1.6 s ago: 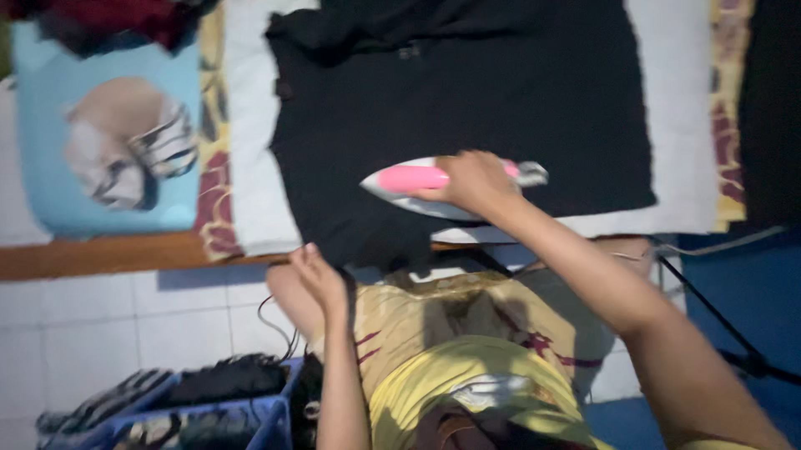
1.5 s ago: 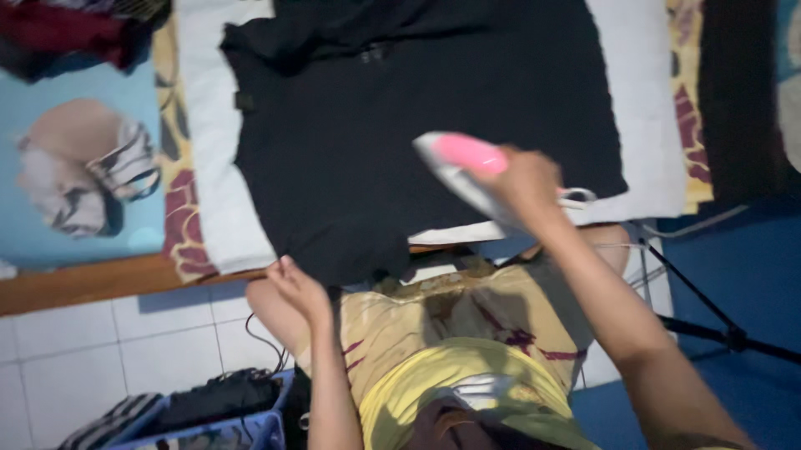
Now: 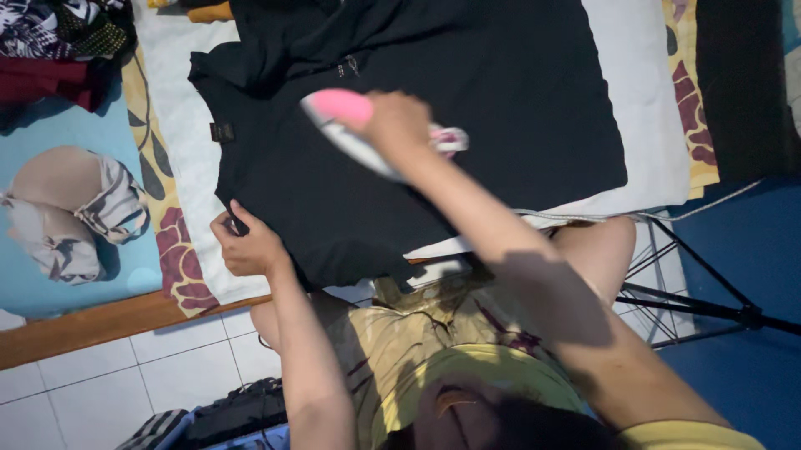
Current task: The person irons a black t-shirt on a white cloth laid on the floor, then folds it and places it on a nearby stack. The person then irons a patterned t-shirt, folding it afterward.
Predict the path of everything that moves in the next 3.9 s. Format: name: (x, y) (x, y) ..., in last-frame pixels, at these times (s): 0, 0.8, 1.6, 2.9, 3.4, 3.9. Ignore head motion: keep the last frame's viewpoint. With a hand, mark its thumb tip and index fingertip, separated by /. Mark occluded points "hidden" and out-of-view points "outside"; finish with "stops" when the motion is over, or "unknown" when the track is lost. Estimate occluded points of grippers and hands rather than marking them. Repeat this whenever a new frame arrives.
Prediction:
pink and white iron: (369, 134) (474, 132) (415, 196) (594, 100) (659, 106) (668, 96)
left hand: (231, 200)/(231, 218) (229, 206)/(228, 222) (230, 206)/(232, 224) (235, 206)/(235, 224) (239, 202)/(238, 218) (243, 200)/(244, 202)
right hand: (341, 126)/(373, 109) (455, 130)/(479, 106) (383, 197)/(411, 181) (582, 70)/(617, 77) (654, 73)/(695, 72) (591, 124)/(617, 126)

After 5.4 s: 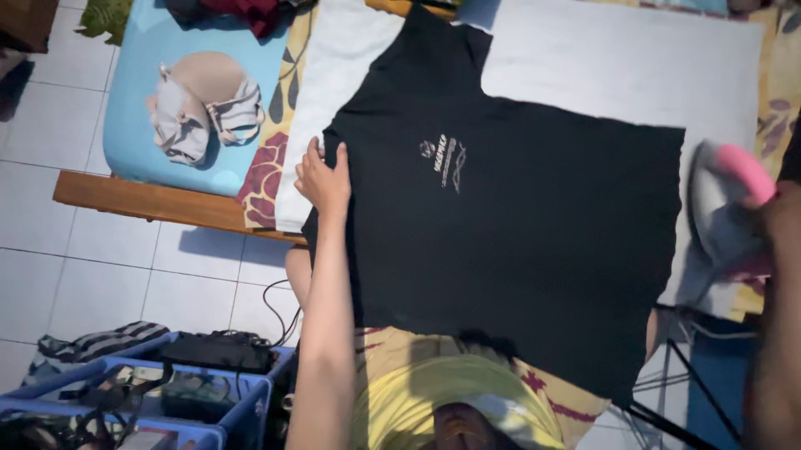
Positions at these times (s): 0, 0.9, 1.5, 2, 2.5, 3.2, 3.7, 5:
pink and white iron: (732, 206) (416, 119) (364, 107) (381, 145) (400, 177) (552, 131) (535, 236) (678, 243)
black t-shirt: (501, 225) (479, 212) (474, 202) (476, 200) (485, 218) (490, 229) (484, 220) (474, 220)
left hand: (344, 146)/(316, 139) (325, 138)/(323, 152) (323, 138)/(319, 147) (321, 138)/(318, 146) (322, 140)/(320, 147) (315, 141)/(315, 152) (312, 139)/(312, 152) (310, 135)/(307, 147)
right hand: (724, 207)/(755, 199) (406, 115)/(435, 109) (346, 93)/(379, 90) (367, 137)/(398, 131) (383, 174)/(412, 162) (539, 116)/(571, 121) (519, 244)/(549, 230) (662, 231)/(688, 246)

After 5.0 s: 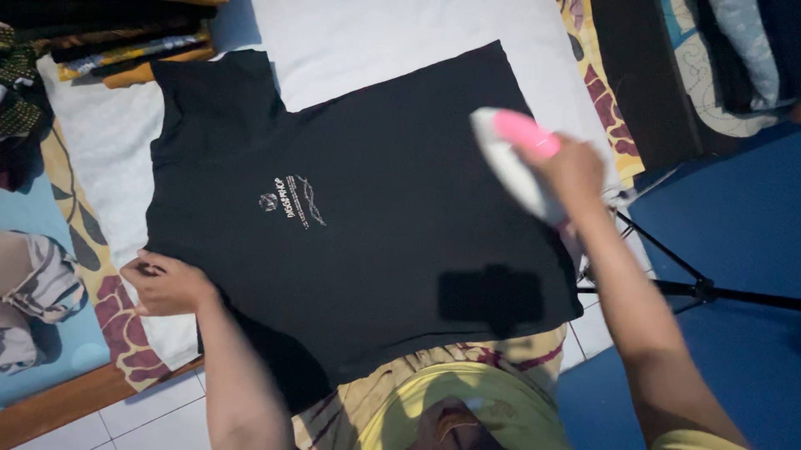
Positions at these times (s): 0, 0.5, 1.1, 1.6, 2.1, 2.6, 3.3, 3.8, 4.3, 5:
pink and white iron: (526, 162) (382, 250) (505, 104) (586, 20) (605, 60) (579, 69) stops
black t-shirt: (363, 225) (363, 226) (364, 226) (364, 229) (364, 228) (372, 232) (384, 222) (369, 271) (384, 248) (388, 243)
left hand: (138, 253)/(145, 265) (135, 258)/(143, 269) (139, 256)/(146, 267) (137, 261)/(144, 271) (135, 254)/(137, 264) (179, 174)/(146, 166) (170, 98)/(162, 80) (169, 334)/(156, 344) (173, 281)/(163, 281) (138, 204)/(136, 217)
right hand: (511, 155)/(540, 153) (391, 281)/(395, 244) (491, 80)/(524, 87) (587, 37)/(604, 26) (599, 62)/(596, 70) (498, 108)/(508, 97) (465, 79)/(467, 70) (520, 182)/(521, 179) (527, 141)/(547, 132) (513, 98)/(533, 88)

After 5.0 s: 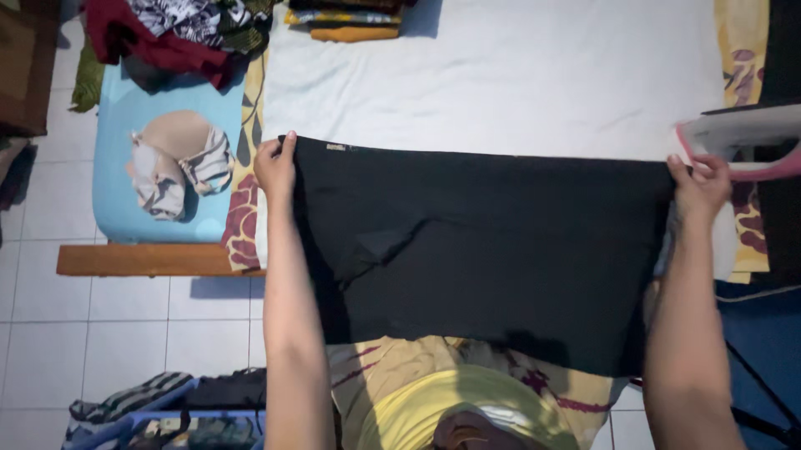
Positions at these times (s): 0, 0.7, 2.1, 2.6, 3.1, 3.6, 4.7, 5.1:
pink and white iron: (747, 141) (747, 141) (398, 159) (354, 147) (332, 131) (414, 170) (655, 195) (552, 184)
black t-shirt: (482, 247) (462, 222) stops
left hand: (293, 134)/(285, 144) (390, 172)/(374, 143) (306, 167)/(299, 180) (305, 172)/(295, 182) (299, 173)/(292, 182) (300, 173)/(292, 182) (296, 179)/(289, 186) (293, 179)/(285, 188)
right hand: (669, 153)/(697, 149) (453, 178)/(469, 148) (402, 167)/(421, 144) (361, 156)/(385, 134) (338, 137)/(364, 111) (415, 173)/(444, 155) (633, 163)/(668, 185) (527, 197)/(548, 173)

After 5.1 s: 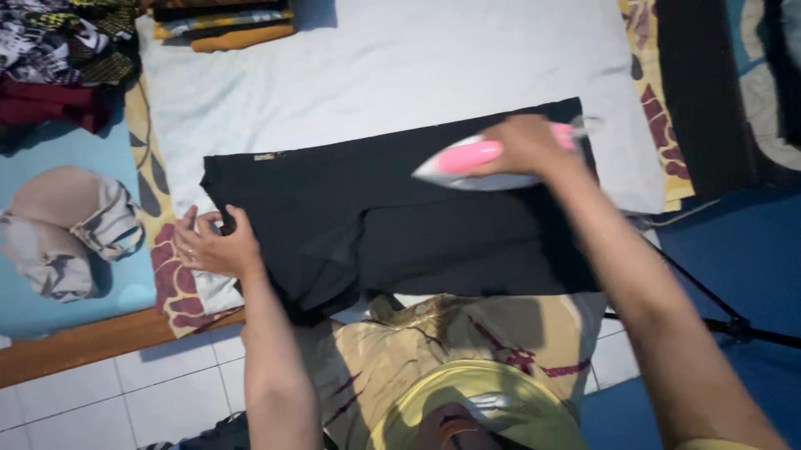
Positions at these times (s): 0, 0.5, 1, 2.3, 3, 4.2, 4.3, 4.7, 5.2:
pink and white iron: (492, 161) (356, 162) (576, 143) (635, 92) stops
left hand: (228, 210)/(222, 221) (230, 209)/(224, 222) (229, 210)/(223, 224) (221, 203)/(199, 200) (288, 205)/(303, 204) (267, 205)/(252, 188) (269, 213)/(250, 197) (322, 200)/(301, 168) (318, 217)/(278, 192)
right hand: (471, 177)/(486, 150) (323, 173)/(351, 149) (545, 129)/(581, 125) (440, 196)/(444, 176) (387, 247)/(367, 240) (371, 206)/(388, 160) (372, 214)/(387, 166) (310, 206)/(305, 180) (544, 155)/(571, 130)

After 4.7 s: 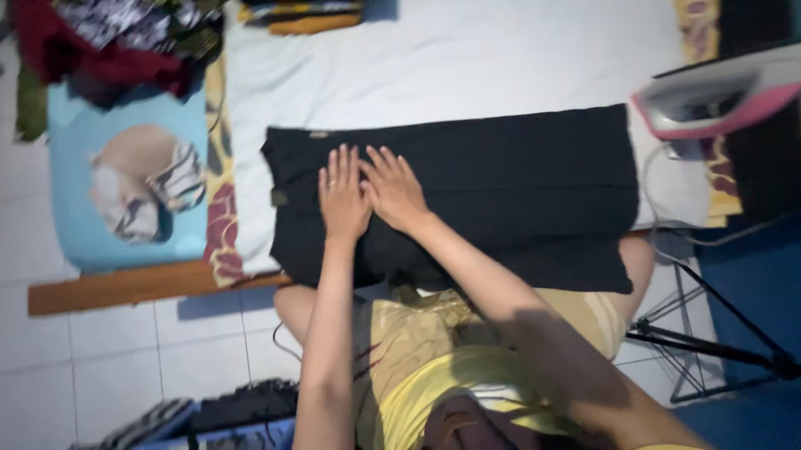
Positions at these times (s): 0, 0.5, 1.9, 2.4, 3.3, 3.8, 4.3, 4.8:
black t-shirt: (457, 202) (457, 202) (458, 139) (442, 152) (448, 138) (439, 100) (457, 135) (458, 167)
left hand: (371, 178)/(355, 145) (365, 194)/(330, 165) (242, 44)/(227, 44) (317, 210)/(274, 205) (296, 261)/(262, 242) (289, 167)/(260, 143) (277, 191)/(257, 167) (312, 243)/(296, 221)
right hand: (360, 182)/(358, 156) (602, 159)/(634, 135) (683, 3)/outside (596, 170)/(642, 150) (656, 153)/(650, 135) (599, 114)/(627, 96) (650, 137)/(668, 119) (618, 172)/(638, 159)

